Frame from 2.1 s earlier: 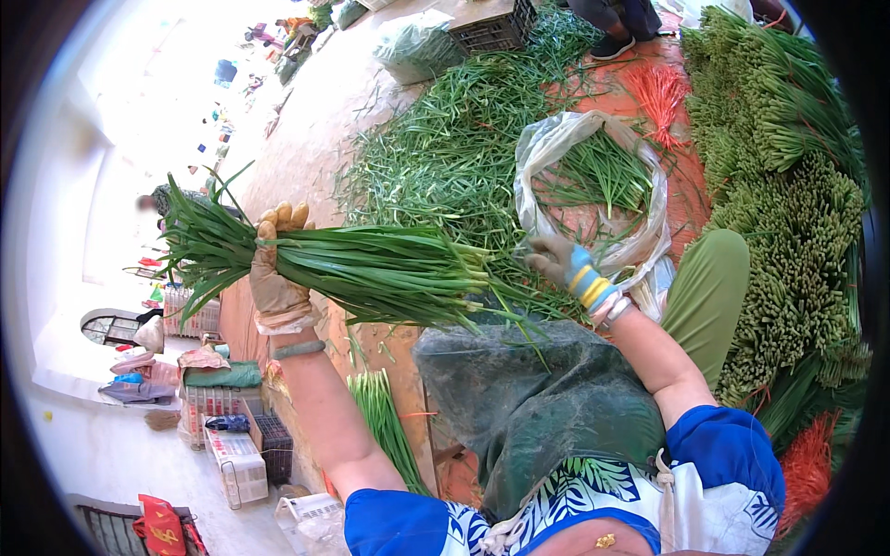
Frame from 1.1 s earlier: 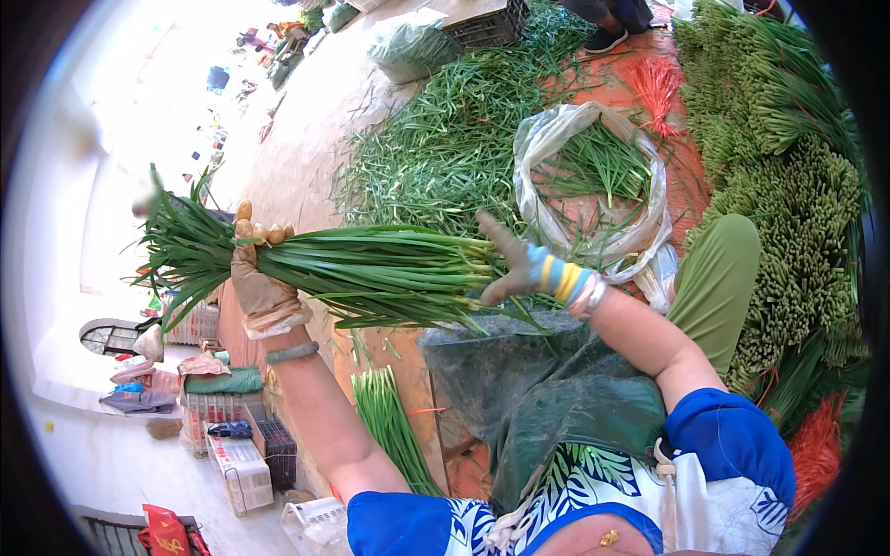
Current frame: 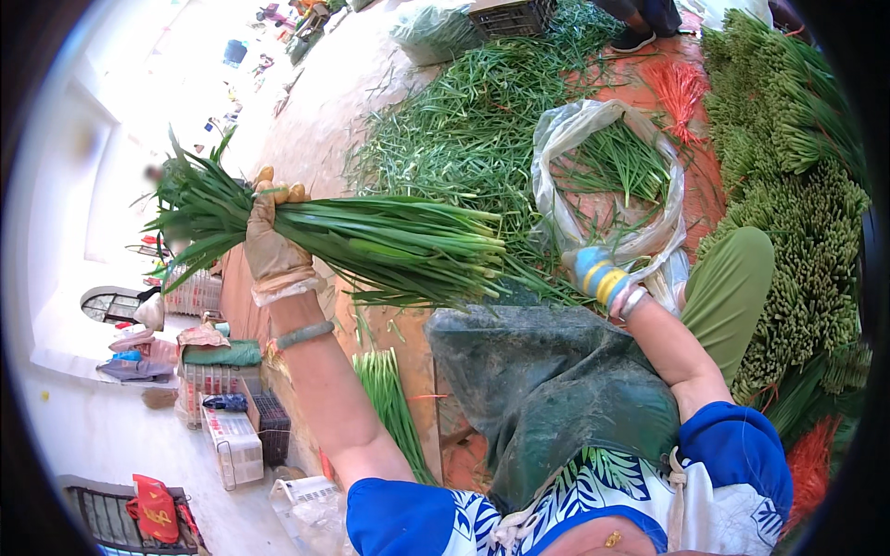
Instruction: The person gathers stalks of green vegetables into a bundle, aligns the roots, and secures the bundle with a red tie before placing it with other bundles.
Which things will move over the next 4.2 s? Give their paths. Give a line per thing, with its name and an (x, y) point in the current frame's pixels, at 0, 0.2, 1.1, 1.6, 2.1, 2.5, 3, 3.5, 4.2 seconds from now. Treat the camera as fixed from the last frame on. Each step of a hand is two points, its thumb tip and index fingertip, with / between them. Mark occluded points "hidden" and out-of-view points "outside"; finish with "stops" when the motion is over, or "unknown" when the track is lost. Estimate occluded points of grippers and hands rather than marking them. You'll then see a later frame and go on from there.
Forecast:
bunch of green chive stalks: (341, 238) (335, 242) (333, 231) (333, 229) (346, 254) (338, 243) (339, 220) (376, 204) (371, 183)
left hand: (264, 189)/(266, 174) (289, 176)/(287, 166) (247, 188)/(256, 182) (237, 197)/(246, 189) (227, 226)/(233, 212) (241, 235)/(248, 235) (250, 218)/(263, 216) (283, 194)/(296, 192) (267, 177)/(279, 176)
right hand: (553, 271)/(555, 261) (483, 275)/(484, 217) (501, 270)/(502, 253) (498, 292)/(502, 294) (484, 266)/(469, 230) (547, 276)/(543, 275) (487, 272)/(468, 266) (472, 259)/(471, 271) (507, 250)/(505, 233)

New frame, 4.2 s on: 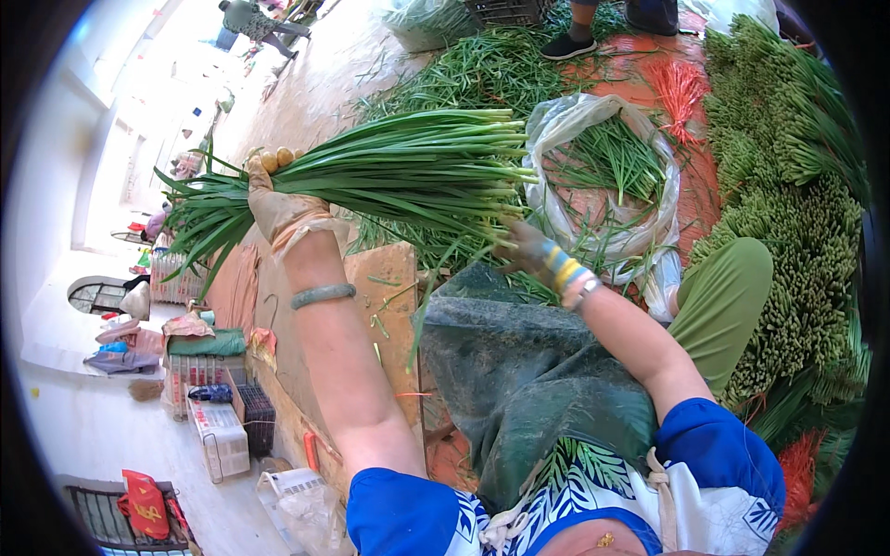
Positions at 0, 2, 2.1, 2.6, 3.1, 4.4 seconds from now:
bunch of green chive stalks: (359, 170) (403, 165) (398, 169) (375, 163) (409, 152) (393, 284)
left hand: (247, 162)/(260, 161) (291, 150)/(308, 152) (289, 151)/(306, 154) (258, 157)/(272, 156) (300, 131)/(322, 120) (302, 301)/(314, 304)
right hand: (501, 245)/(499, 226) (510, 245)/(497, 242) (511, 249)/(501, 248) (544, 265)/(537, 252) (502, 266)/(497, 224) (480, 345)/(464, 343)

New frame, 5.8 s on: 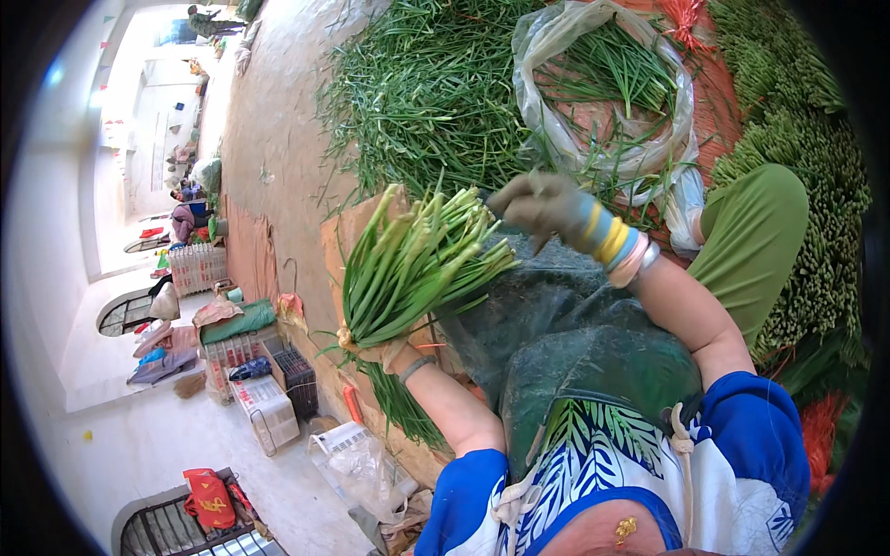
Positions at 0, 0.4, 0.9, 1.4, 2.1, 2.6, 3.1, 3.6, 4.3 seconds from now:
bunch of green chive stalks: (396, 282) (411, 270) (412, 272) (412, 286) (415, 288) (419, 298) (423, 292) (426, 315) (430, 318)
left hand: (351, 321)/(354, 301) (357, 310)/(363, 283) (350, 326)/(358, 304) (352, 325)/(353, 320) (361, 326)/(364, 326) (369, 329)/(368, 332) (370, 328)/(370, 331) (372, 327)/(373, 324) (360, 327)/(362, 322)
right hand: (525, 203)/(509, 194) (492, 257)/(498, 248) (566, 212)/(557, 190) (504, 266)/(498, 256) (491, 266)/(469, 250) (509, 247)/(507, 241) (523, 249)/(518, 237) (520, 314)/(509, 312) (532, 313)/(512, 299)

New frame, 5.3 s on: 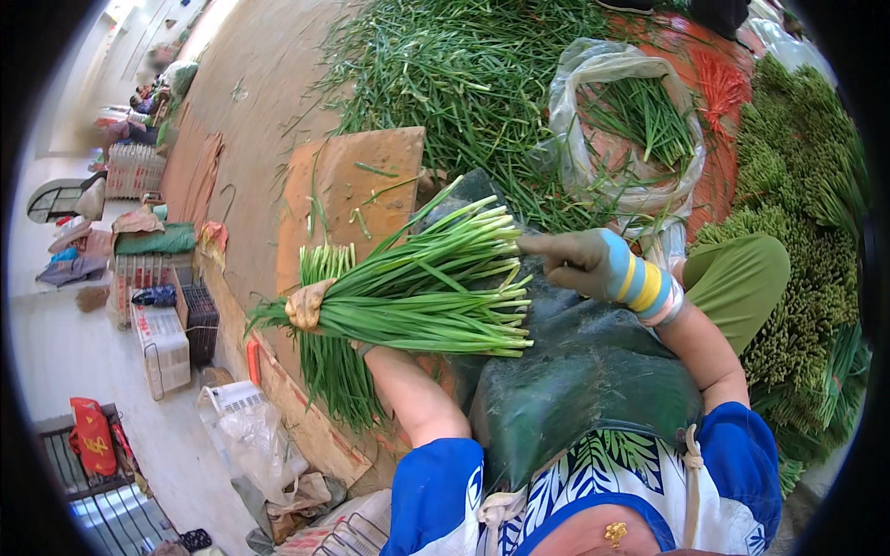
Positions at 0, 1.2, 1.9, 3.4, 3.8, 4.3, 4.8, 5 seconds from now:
bunch of green chive stalks: (400, 295) (391, 296) (377, 294) (376, 297) (352, 306) (327, 339) (321, 337) (333, 332)
left hand: (307, 294)/(309, 288) (314, 298)/(315, 295) (282, 313)/(284, 314) (328, 283)/(339, 267) (231, 319)/(235, 301) (125, 415)/(140, 421) (127, 412)/(133, 406) (124, 406)/(132, 401)
right hand: (554, 279)/(522, 245) (519, 305)/(528, 318) (481, 340)/(468, 324) (527, 346)/(538, 319) (609, 263)/(594, 236) (532, 264)/(519, 246) (587, 240)/(587, 228) (528, 272)/(521, 256)

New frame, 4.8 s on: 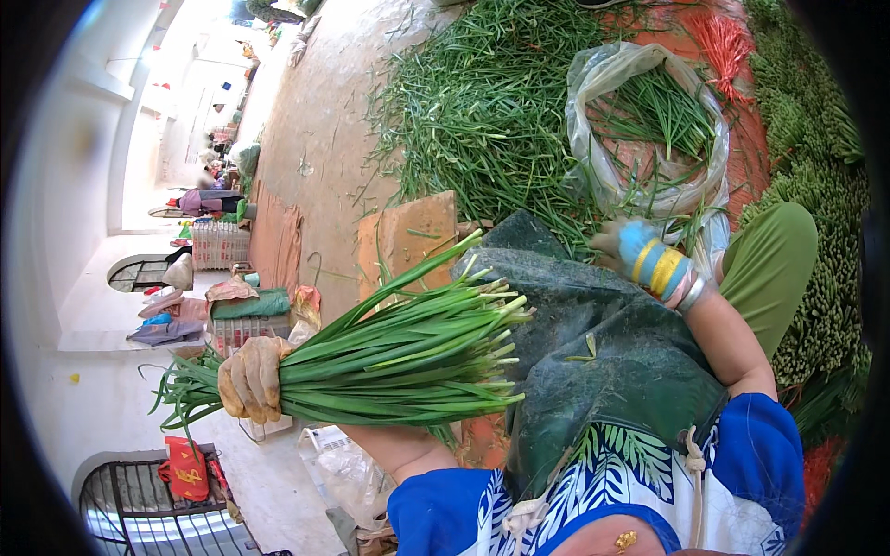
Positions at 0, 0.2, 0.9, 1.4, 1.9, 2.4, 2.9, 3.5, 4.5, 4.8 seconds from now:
bunch of green chive stalks: (364, 366) (367, 361) (375, 361) (393, 357) (366, 369) (371, 346) (368, 354) (295, 262) (451, 291) (445, 292)
left hand: (237, 406)/(242, 403) (236, 400)/(242, 397) (274, 409)/(279, 401) (307, 422)/(307, 416) (246, 434)/(242, 428) (247, 400)/(254, 397) (254, 397)/(251, 392) (260, 234)/(265, 202) (465, 339)/(488, 312) (478, 339)/(501, 313)
right hand: (601, 263)/(602, 251) (514, 308)/(512, 295) (486, 313)/(500, 324) (505, 290)/(508, 301) (601, 249)/(605, 236) (532, 291)/(524, 289) (549, 249)/(547, 242) (337, 329)/(307, 262) (446, 279)/(453, 247) (458, 286)/(475, 259)

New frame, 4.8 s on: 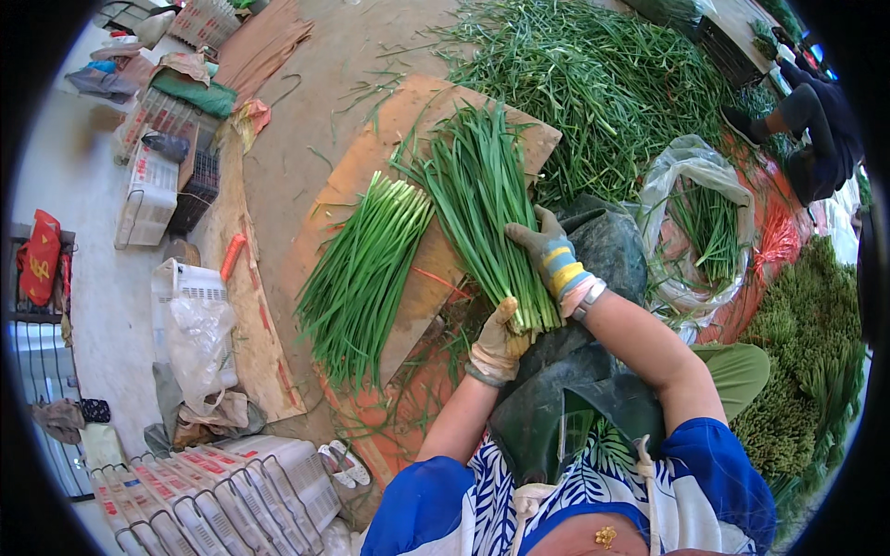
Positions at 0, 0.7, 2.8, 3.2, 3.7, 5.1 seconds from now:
left hand: (507, 298)/(534, 284) (514, 297)/(549, 268) (540, 297)/(559, 283) (543, 296)/(550, 293) (554, 296)/(564, 288) (541, 295)/(553, 284)
right hand: (512, 226)/(532, 210) (548, 279)/(560, 224) (569, 324)/(562, 312) (597, 232)/(589, 225) (495, 203)/(509, 199) (582, 253)/(580, 228)

